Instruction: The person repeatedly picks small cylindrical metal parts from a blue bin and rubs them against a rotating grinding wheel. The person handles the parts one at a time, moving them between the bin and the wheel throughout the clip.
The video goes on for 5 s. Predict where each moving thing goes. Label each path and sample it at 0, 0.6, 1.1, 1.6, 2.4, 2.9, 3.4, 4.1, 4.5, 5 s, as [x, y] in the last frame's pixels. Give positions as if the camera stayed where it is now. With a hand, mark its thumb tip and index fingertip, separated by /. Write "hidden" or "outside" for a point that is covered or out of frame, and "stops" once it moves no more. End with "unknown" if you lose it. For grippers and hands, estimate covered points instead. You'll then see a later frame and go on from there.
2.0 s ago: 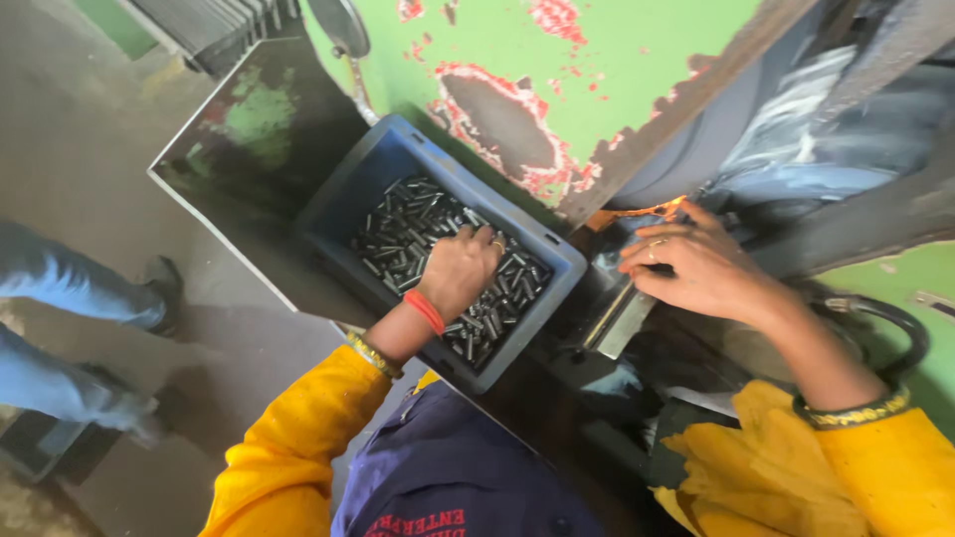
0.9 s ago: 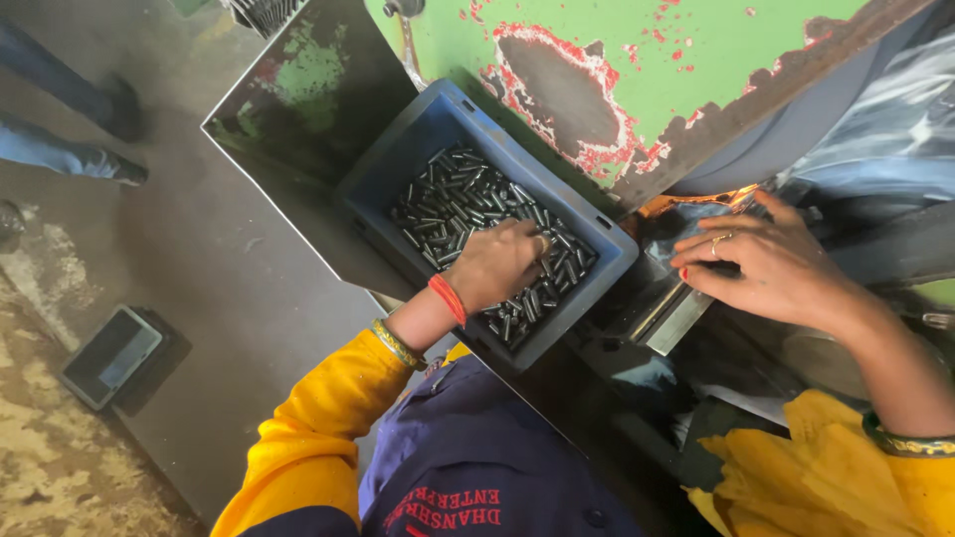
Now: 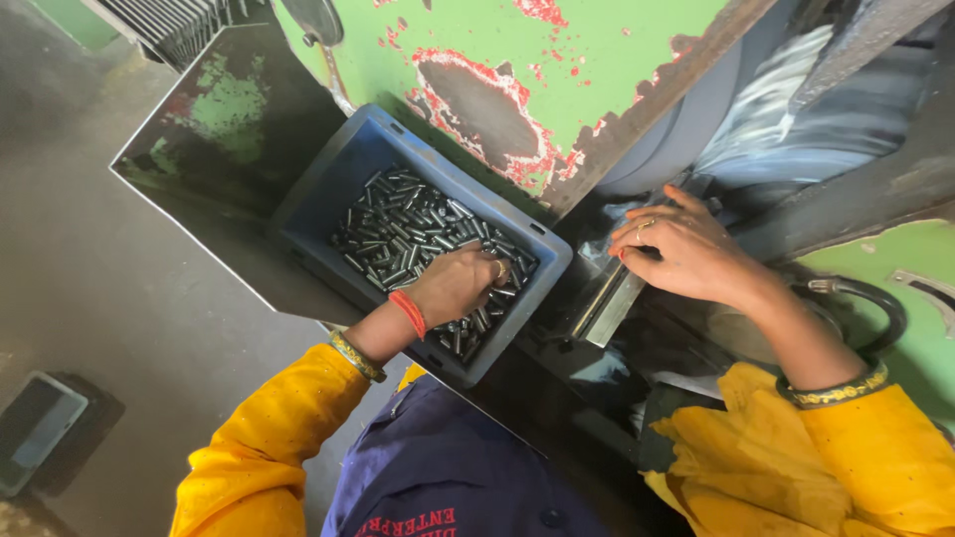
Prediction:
small cylindrical metal pin: hidden [506, 295] [615, 276] hidden hidden hidden hidden hidden hidden hidden
left hand: [483, 293]/[494, 282] [493, 314]/[499, 301] [605, 285]/[608, 271] [497, 295]/[506, 279] [613, 283]/[609, 277] [485, 276]/[488, 261] [496, 283]/[497, 271] [555, 261]/[562, 246] [476, 289]/[476, 282] [567, 289]/[574, 273]
right hand: [627, 260]/[618, 256] [628, 253]/[619, 252] [617, 261]/[608, 251] [625, 273]/[617, 260] [619, 267]/[614, 262] [616, 274]/[610, 262] [625, 270]/[616, 262] [618, 292]/[609, 269] [620, 287]/[610, 268] [624, 277]/[615, 270]

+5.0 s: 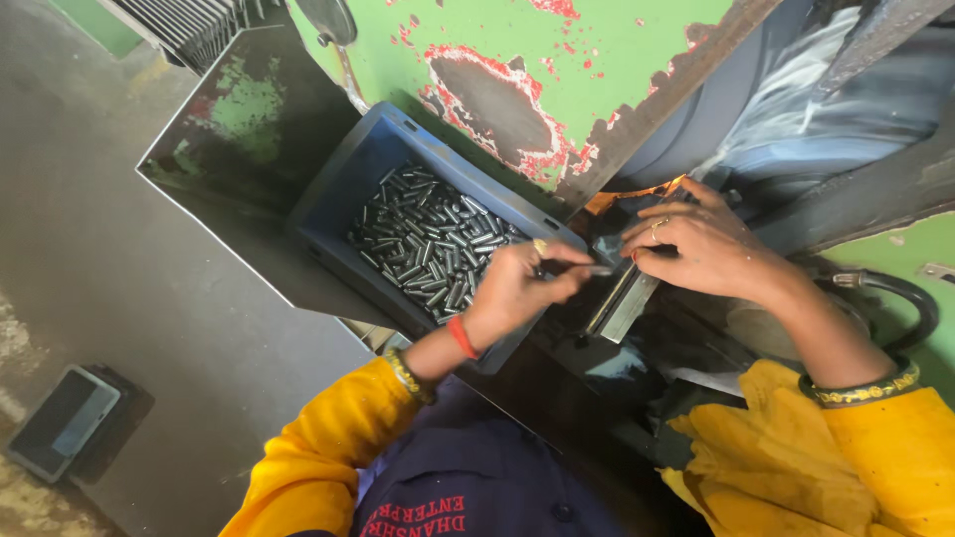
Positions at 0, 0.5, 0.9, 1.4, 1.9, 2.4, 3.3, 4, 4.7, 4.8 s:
left hand: [581, 277]/[589, 261] [600, 263]/[619, 247] [496, 268]/[501, 264] [522, 275]/[527, 258] [609, 267]/[628, 253] [504, 293]/[502, 281] [605, 272]/[626, 257] [518, 272]/[528, 264] [612, 293]/[612, 276] [612, 282]/[614, 269]
right hand: [641, 265]/[632, 258] [623, 286]/[628, 259] [637, 273]/[624, 255] [639, 259]/[631, 253] [625, 267]/[621, 244] [629, 261]/[624, 253] [630, 268]/[628, 249] [638, 264]/[626, 253] [635, 251]/[625, 243] [629, 258]/[622, 244]

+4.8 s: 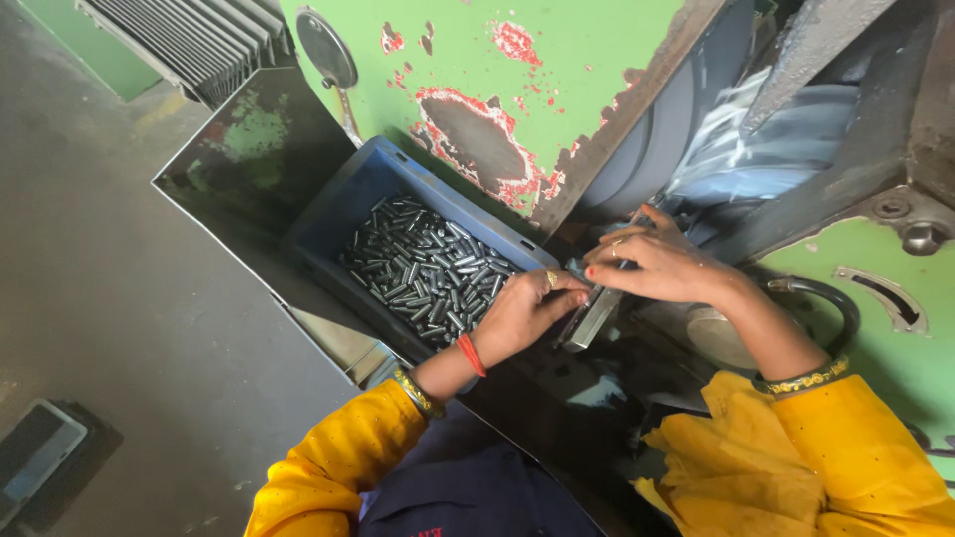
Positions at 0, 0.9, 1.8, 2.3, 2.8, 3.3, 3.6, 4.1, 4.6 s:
left hand: [581, 300]/[583, 288] [499, 298]/[510, 280] [488, 271]/[469, 247] [473, 286]/[481, 273] [583, 310]/[577, 290] [563, 325]/[579, 303] [571, 306]/[587, 290] [494, 292]/[495, 278] [551, 304]/[558, 288]
right hand: [596, 279]/[591, 267] [603, 278]/[598, 274] [608, 271]/[599, 270] [605, 279]/[598, 275] [606, 280]/[601, 276] [610, 274]/[601, 271] [598, 276]/[591, 267] [599, 298]/[589, 280] [605, 288]/[598, 277]

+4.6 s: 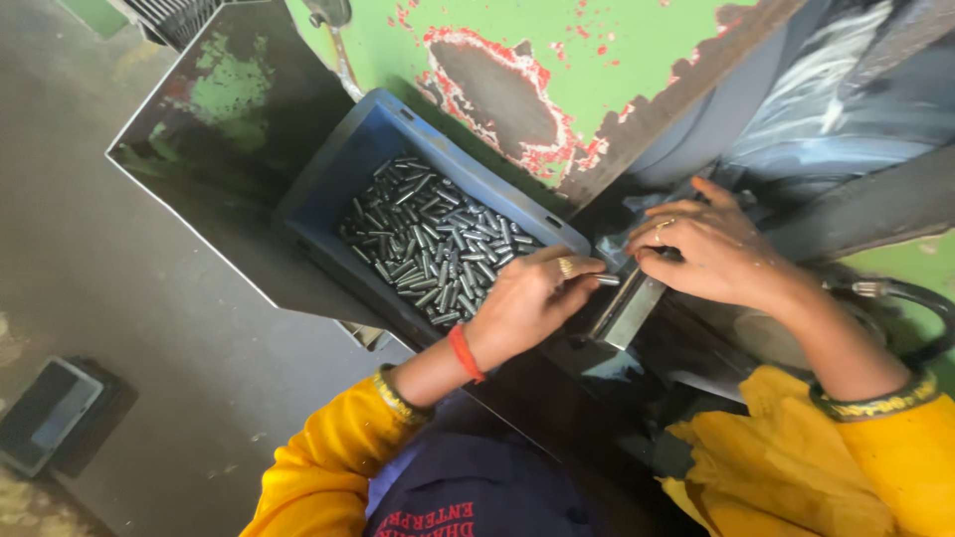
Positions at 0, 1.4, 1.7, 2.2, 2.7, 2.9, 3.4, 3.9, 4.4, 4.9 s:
small cylindrical metal pin: hidden hidden hidden hidden [592, 273] [631, 280] hidden hidden hidden hidden
left hand: [589, 287]/[597, 268] [607, 281]/[613, 260] [615, 276]/[633, 262] [507, 277]/[523, 267] [581, 286]/[583, 266] [619, 293]/[614, 276] [524, 268]/[529, 253] [530, 285]/[532, 267] [612, 279]/[631, 266] [485, 277]/[485, 264]

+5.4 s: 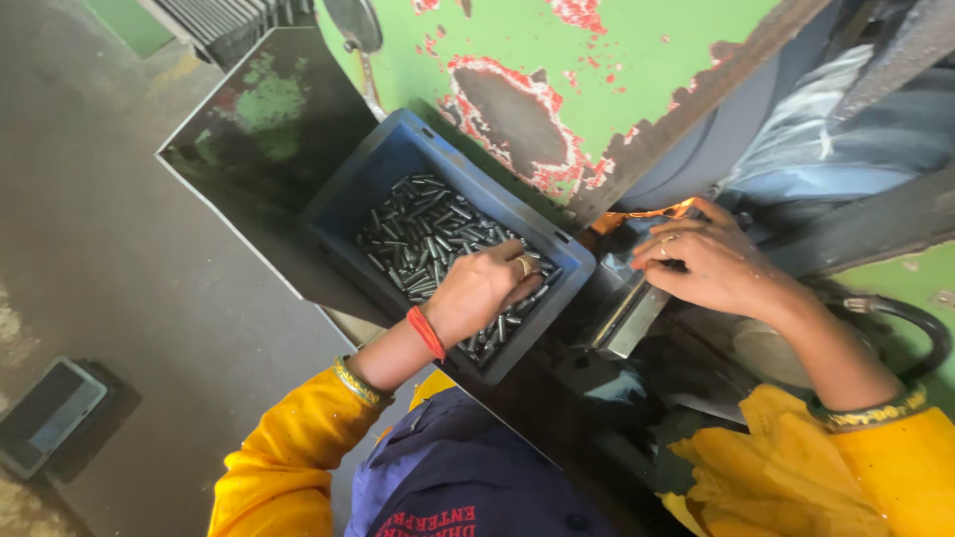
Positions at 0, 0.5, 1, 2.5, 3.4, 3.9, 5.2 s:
left hand: [526, 285]/[530, 276] [619, 296]/[629, 284] [519, 239]/[527, 229] [601, 277]/[624, 259] [553, 269]/[560, 259] [627, 283]/[627, 268] [494, 287]/[496, 286]
right hand: [650, 274]/[641, 267] [641, 271]/[633, 262] [640, 286]/[631, 272] [620, 283]/[620, 264] [645, 270]/[637, 263] stops

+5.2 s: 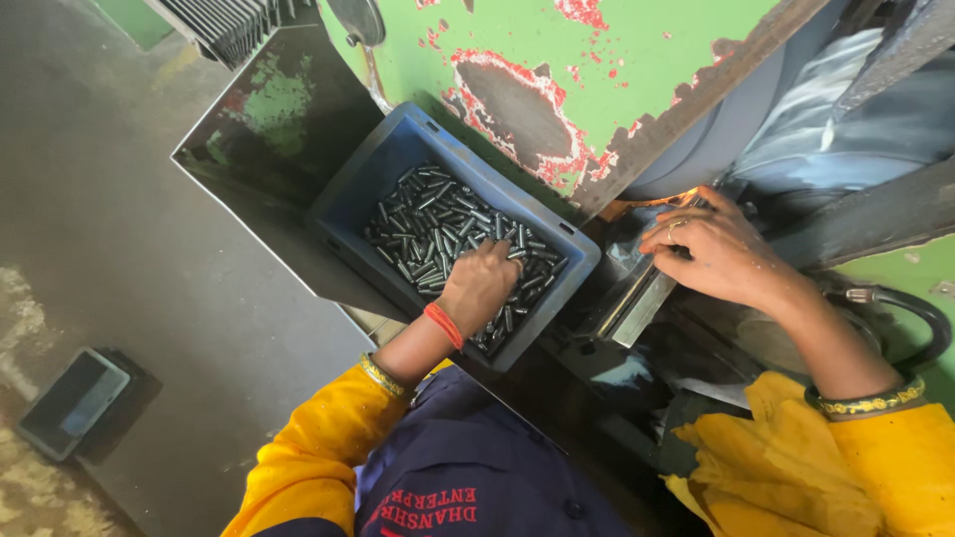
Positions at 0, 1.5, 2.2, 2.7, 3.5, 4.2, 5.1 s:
left hand: [502, 275]/[503, 275] [519, 253]/[537, 230] [633, 286]/[627, 273] [522, 256]/[529, 239] [628, 285]/[620, 274] [534, 261]/[537, 248] [625, 286]/[623, 271]

